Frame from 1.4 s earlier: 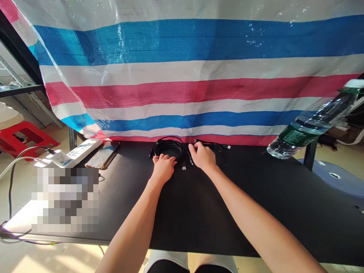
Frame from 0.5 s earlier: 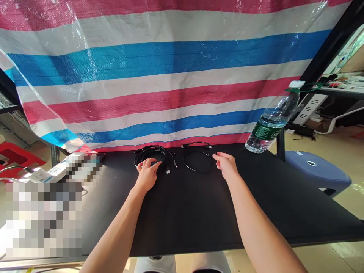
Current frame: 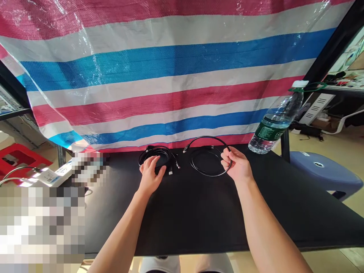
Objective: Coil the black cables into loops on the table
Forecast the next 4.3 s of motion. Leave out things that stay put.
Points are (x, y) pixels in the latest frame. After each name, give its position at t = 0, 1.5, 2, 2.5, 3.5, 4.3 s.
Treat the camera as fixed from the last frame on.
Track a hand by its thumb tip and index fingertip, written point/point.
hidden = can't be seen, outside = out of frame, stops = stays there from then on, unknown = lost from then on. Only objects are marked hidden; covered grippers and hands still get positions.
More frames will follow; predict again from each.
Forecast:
black cable: (207, 156) (180, 169) (178, 158) (182, 164) (178, 172) (185, 172)
left hand: (164, 168)/(162, 158) (146, 159)/(146, 164) (110, 164)/(114, 173) (103, 160)/(111, 171) (157, 166)/(154, 176) (179, 170)/(174, 172)
right hand: (224, 153)/(226, 151) (205, 164)/(204, 166) (255, 150)/(254, 158) unknown

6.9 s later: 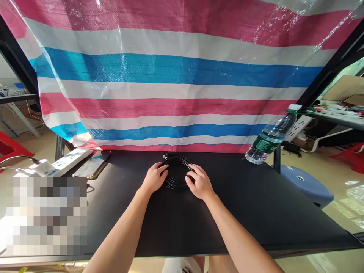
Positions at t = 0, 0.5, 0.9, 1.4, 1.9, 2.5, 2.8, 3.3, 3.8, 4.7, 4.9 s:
black cable: (177, 172) (178, 171) (184, 173) (188, 166) (192, 165) (201, 162) (202, 162) (204, 155) (196, 158) (176, 159) (181, 159)
left hand: (166, 170)/(168, 165) (168, 170)/(169, 165) (175, 174)/(173, 168) (184, 172)/(180, 163) (181, 175)/(179, 160) (159, 163)/(159, 160) (157, 163)/(157, 164) (162, 163)/(159, 163) (174, 158)/(175, 163) (124, 147)/(126, 152) (121, 149)/(122, 154)
right hand: (185, 176)/(183, 176) (187, 176)/(184, 175) (192, 177)/(189, 176) (199, 164)/(195, 164) (183, 175)/(187, 173) (208, 162)/(209, 161) (215, 160)/(218, 166) (218, 154)/(215, 155) (215, 157)/(209, 157) (224, 165)/(224, 163) (232, 160)/(238, 164)

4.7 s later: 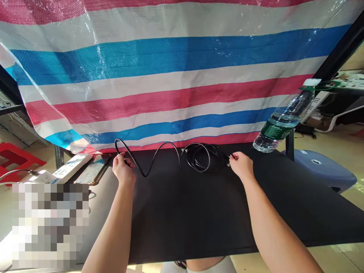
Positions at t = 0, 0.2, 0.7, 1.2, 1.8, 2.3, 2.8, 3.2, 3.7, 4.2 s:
black cable: (176, 158) (181, 157) (180, 155) (179, 161) (186, 163) (181, 170) (188, 168) (185, 168) (196, 167) (183, 165)
left hand: (119, 151)/(121, 157) (116, 154)/(118, 158) (112, 159)/(114, 167) (148, 152)/(152, 163) (160, 158)/(161, 168) (161, 162)/(161, 174) (165, 159)/(162, 174) (162, 159)/(162, 172) (177, 163)/(175, 171) (170, 158)/(166, 170)
right hand: (229, 158)/(229, 157) (238, 153)/(245, 156) (287, 152)/(271, 165) (200, 161)/(211, 166) (213, 153)/(213, 169) (188, 173)/(201, 174) (211, 152)/(212, 169) (202, 160)/(205, 170) (212, 153)/(219, 166) (186, 168)/(194, 174)

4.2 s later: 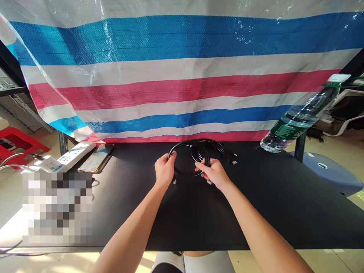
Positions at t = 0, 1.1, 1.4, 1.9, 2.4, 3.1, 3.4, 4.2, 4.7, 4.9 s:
black cable: (189, 158) (164, 155) (165, 151) (166, 148) (166, 151) stops
black cable: (212, 153) (212, 153) (212, 153) (209, 153) (210, 152) (208, 151) (197, 151) (184, 148) (194, 145) (194, 152)
left hand: (175, 150)/(171, 163) (167, 165)/(160, 156) (167, 161)/(159, 153) (164, 158)/(159, 149) (176, 161)/(168, 148) (197, 159)/(193, 166) (168, 143)/(163, 155) (139, 143)/(142, 148) (121, 149)/(118, 156) (116, 154)/(111, 162)
right hand: (191, 162)/(199, 169) (174, 151)/(174, 152) (194, 151)/(192, 150) (227, 152)/(228, 152) (225, 152)/(227, 155) (224, 150)/(222, 148) (230, 152)/(224, 149) (235, 159)/(232, 154) (274, 148)/(272, 158) (298, 151)/(283, 163)

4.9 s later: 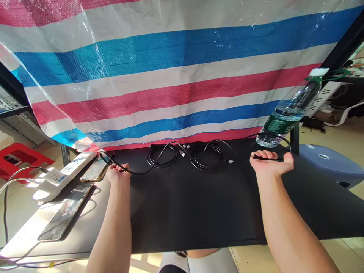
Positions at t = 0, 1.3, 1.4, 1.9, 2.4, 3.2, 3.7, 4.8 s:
black cable: (189, 154) (189, 151) (190, 151) (194, 153) (187, 155) (187, 160) (175, 159) (161, 153)
left hand: (115, 162)/(111, 170) (152, 152)/(154, 158) (152, 152)/(154, 158) (161, 151)/(161, 167) (156, 148)/(158, 166) (179, 160)/(172, 167) (165, 155)/(157, 162) (163, 167)/(155, 158)
right hand: (288, 145)/(276, 158) (199, 157)/(217, 154) (203, 154)/(217, 154) (219, 145)/(217, 157) (190, 160)/(199, 165) (190, 161)/(197, 169) (183, 163)/(187, 170) (170, 153)/(172, 148)

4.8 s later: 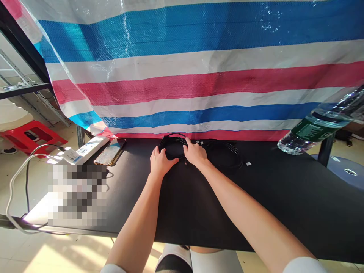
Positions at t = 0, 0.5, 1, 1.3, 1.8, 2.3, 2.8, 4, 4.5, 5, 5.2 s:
black cable: (223, 155) (223, 155) (223, 155) (223, 154) (226, 154) (226, 154) (230, 152) (197, 146) (201, 147) (209, 142) (211, 148)
left hand: (175, 160)/(166, 150) (181, 159)/(187, 152) (181, 158)/(186, 157) (182, 159)/(186, 152) (182, 152)/(175, 145) (181, 151)/(177, 148) (184, 153)/(179, 145) (125, 140)/(134, 152) (149, 138)/(152, 146) (131, 142)/(134, 149) (129, 148)/(131, 151)
right hand: (183, 147)/(185, 141) (201, 155)/(196, 149) (215, 153)/(212, 148) (238, 153)/(240, 153) (238, 149)/(241, 155) (237, 150)/(243, 152) (242, 143)/(241, 138) (240, 148)/(236, 155) (239, 160)/(239, 158) (297, 149)/(294, 151) (317, 155)/(304, 159)

